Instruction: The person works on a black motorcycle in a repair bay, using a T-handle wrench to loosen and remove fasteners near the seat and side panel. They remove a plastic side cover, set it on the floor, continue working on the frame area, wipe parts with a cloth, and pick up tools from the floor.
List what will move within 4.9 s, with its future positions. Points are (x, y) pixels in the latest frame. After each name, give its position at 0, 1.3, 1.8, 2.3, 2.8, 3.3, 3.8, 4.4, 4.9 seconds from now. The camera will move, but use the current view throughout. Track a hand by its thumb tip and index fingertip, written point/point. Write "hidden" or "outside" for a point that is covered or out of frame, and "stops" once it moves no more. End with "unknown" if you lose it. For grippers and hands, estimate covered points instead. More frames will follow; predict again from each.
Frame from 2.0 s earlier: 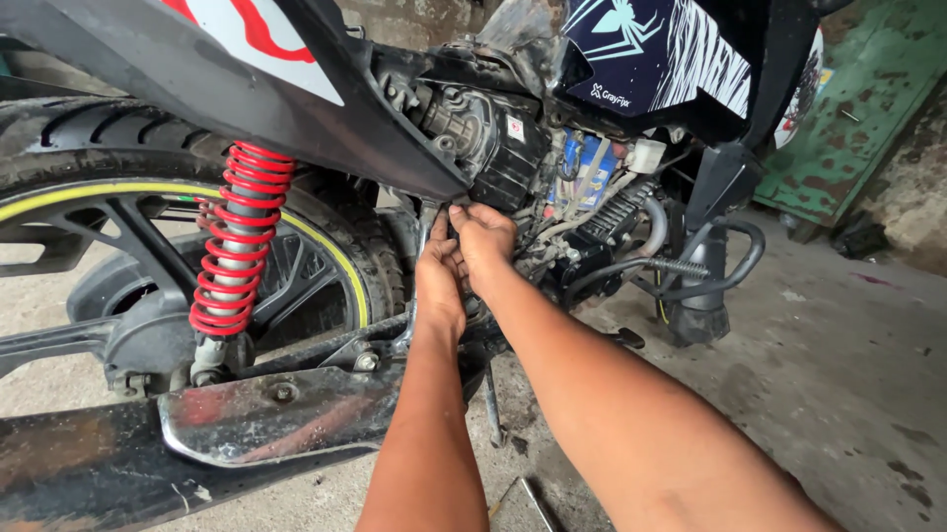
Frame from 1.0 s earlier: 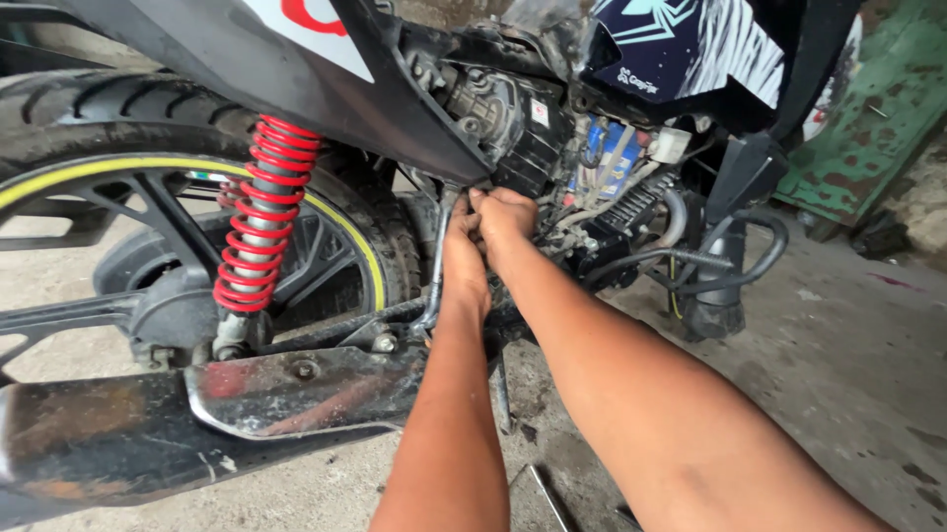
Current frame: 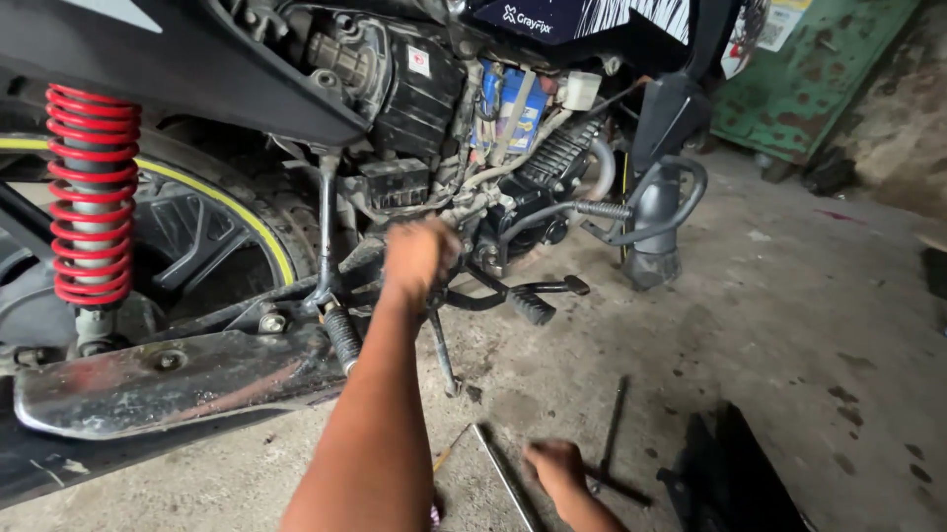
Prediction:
silver T-handle wrench: (503, 476) (504, 450) (492, 407) (475, 198) outside (337, 185) hidden hidden hidden
left hand: (453, 238)/(456, 251) (519, 485)/(503, 500) (499, 423)/(492, 444) (432, 173)/(430, 206) outside/(333, 31) outside/(368, 13) outside outside outside
right hand: (526, 452)/(524, 458) (523, 531)/(526, 517) unknown

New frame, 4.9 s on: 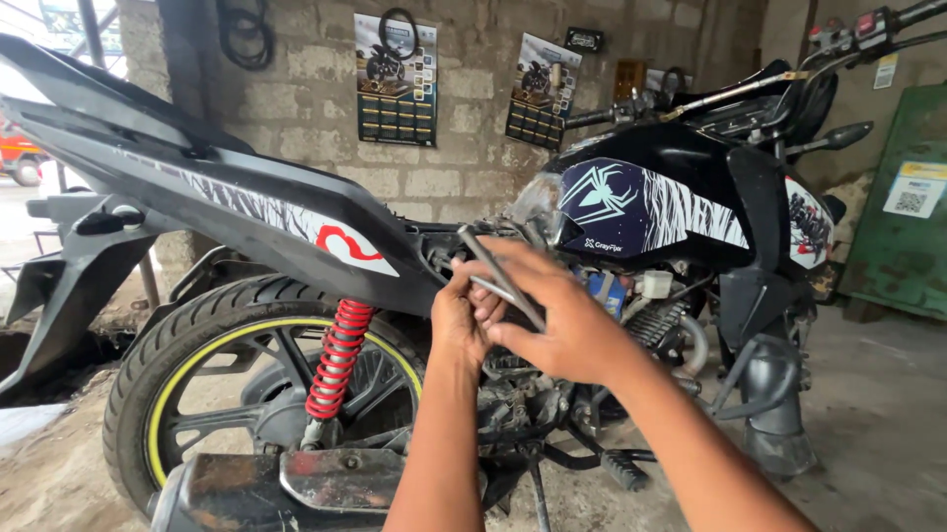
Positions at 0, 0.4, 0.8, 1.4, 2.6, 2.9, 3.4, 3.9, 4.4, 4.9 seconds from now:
silver T-handle wrench: (496, 288) (514, 277) (522, 275) outside hidden hidden hidden hidden hidden hidden
left hand: (454, 256)/(473, 276) (456, 253)/(475, 266) (461, 254)/(481, 273) (524, 434)/(501, 451) (506, 276)/(501, 272) (496, 279)/(485, 281) (510, 283)/(498, 279) (497, 287)/(484, 282) stops
right hand: (496, 328)/(482, 275) (503, 322)/(505, 329) (511, 316)/(511, 319) (597, 511)/(599, 519) (511, 309)/(520, 255) (515, 298)/(517, 250) (529, 357)/(525, 344) (412, 224)/(411, 230) (377, 246)/(377, 252) (475, 248)/(468, 243)

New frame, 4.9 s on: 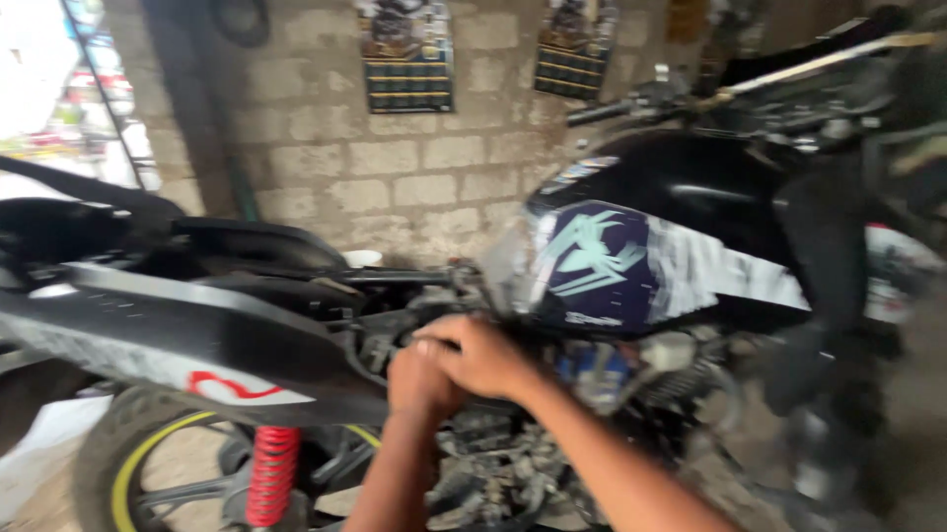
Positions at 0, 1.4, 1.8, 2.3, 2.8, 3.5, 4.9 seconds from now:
left hand: (462, 373)/(445, 362) (421, 380)/(418, 380) (424, 381)/(420, 374) (425, 378)/(421, 379) (419, 382)/(416, 379) stops
right hand: (425, 352)/(420, 338) (420, 384)/(418, 370) (419, 382)/(420, 367) (425, 381)/(432, 362) (424, 388)/(430, 360) (419, 393)/(424, 382) (421, 390)/(429, 385)

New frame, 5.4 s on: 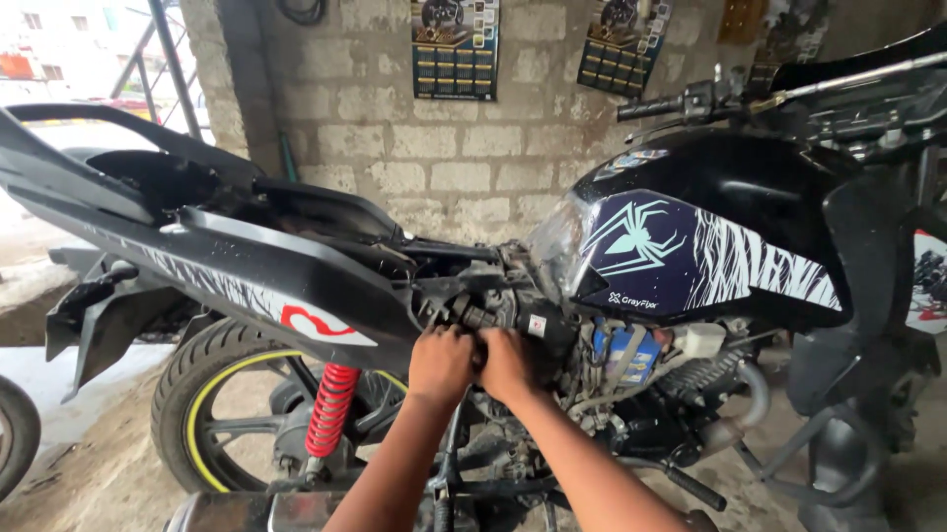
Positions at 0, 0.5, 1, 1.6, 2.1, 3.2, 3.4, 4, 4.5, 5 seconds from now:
black plastic side cover: hidden hidden hidden outside outside outside outside (606, 300) (531, 274) (553, 336)
left hand: (468, 354)/(465, 352) (466, 364)/(464, 350) (488, 513)/(484, 477) outside outside outside outside (418, 247)/(439, 270) (383, 253)/(386, 254) (435, 339)/(435, 341)
right hand: (472, 361)/(476, 345) (475, 371)/(474, 352) outside outside outside outside outside (731, 327)/(742, 297) (628, 282)/(622, 290) (677, 295)/(660, 314)

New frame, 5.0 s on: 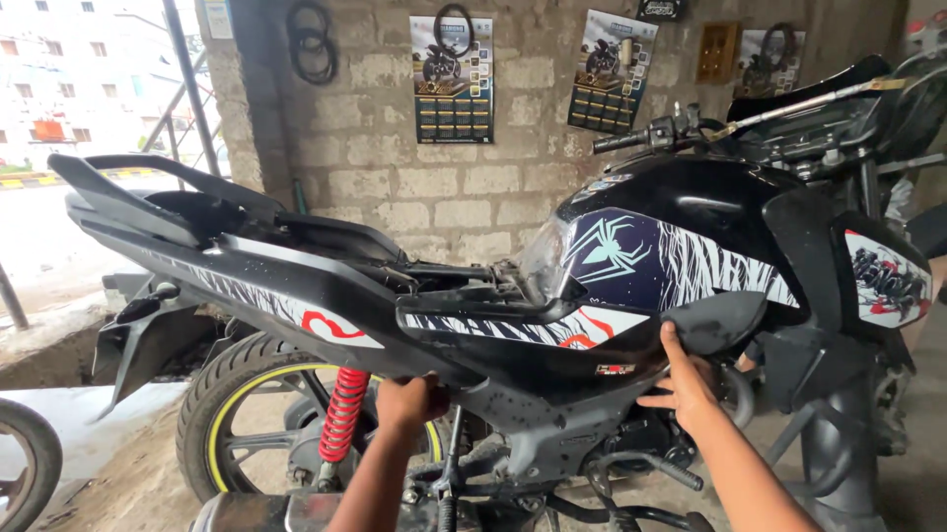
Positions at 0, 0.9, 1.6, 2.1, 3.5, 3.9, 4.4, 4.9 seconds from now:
black plastic side cover: (547, 369) (543, 388) (545, 382) (539, 377) (550, 383) stops
left hand: (429, 375)/(430, 377) (469, 396)/(437, 393) (473, 402)/(444, 394) (465, 398)/(445, 402) (558, 361)/(509, 268) (554, 358)/(507, 268) (561, 327)/(498, 273) (547, 360)/(499, 267)
right hand: (666, 324)/(654, 344) (641, 355)/(641, 376) (650, 343)/(652, 374) (643, 349)/(639, 371) (698, 330)/(691, 350) (677, 321)/(689, 342) (564, 323)/(595, 334) (565, 327)/(591, 340)

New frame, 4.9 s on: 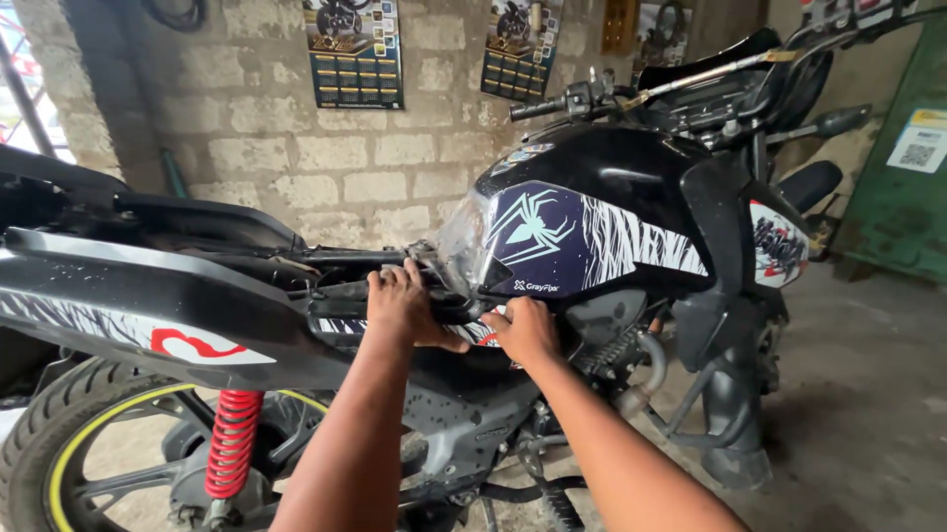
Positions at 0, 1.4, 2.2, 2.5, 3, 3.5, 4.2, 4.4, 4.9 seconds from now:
black plastic side cover: (466, 377) (473, 365) (466, 343) (475, 354) stops
left hand: (465, 357)/(403, 256) (358, 390)/(354, 393) (422, 458)/(408, 443) (436, 471)/(427, 469) outside outside outside outside outside
right hand: (482, 317)/(510, 327) (377, 405)/(409, 309) (444, 411)/(434, 379) (475, 495)/(466, 464) outside outside outside outside outside

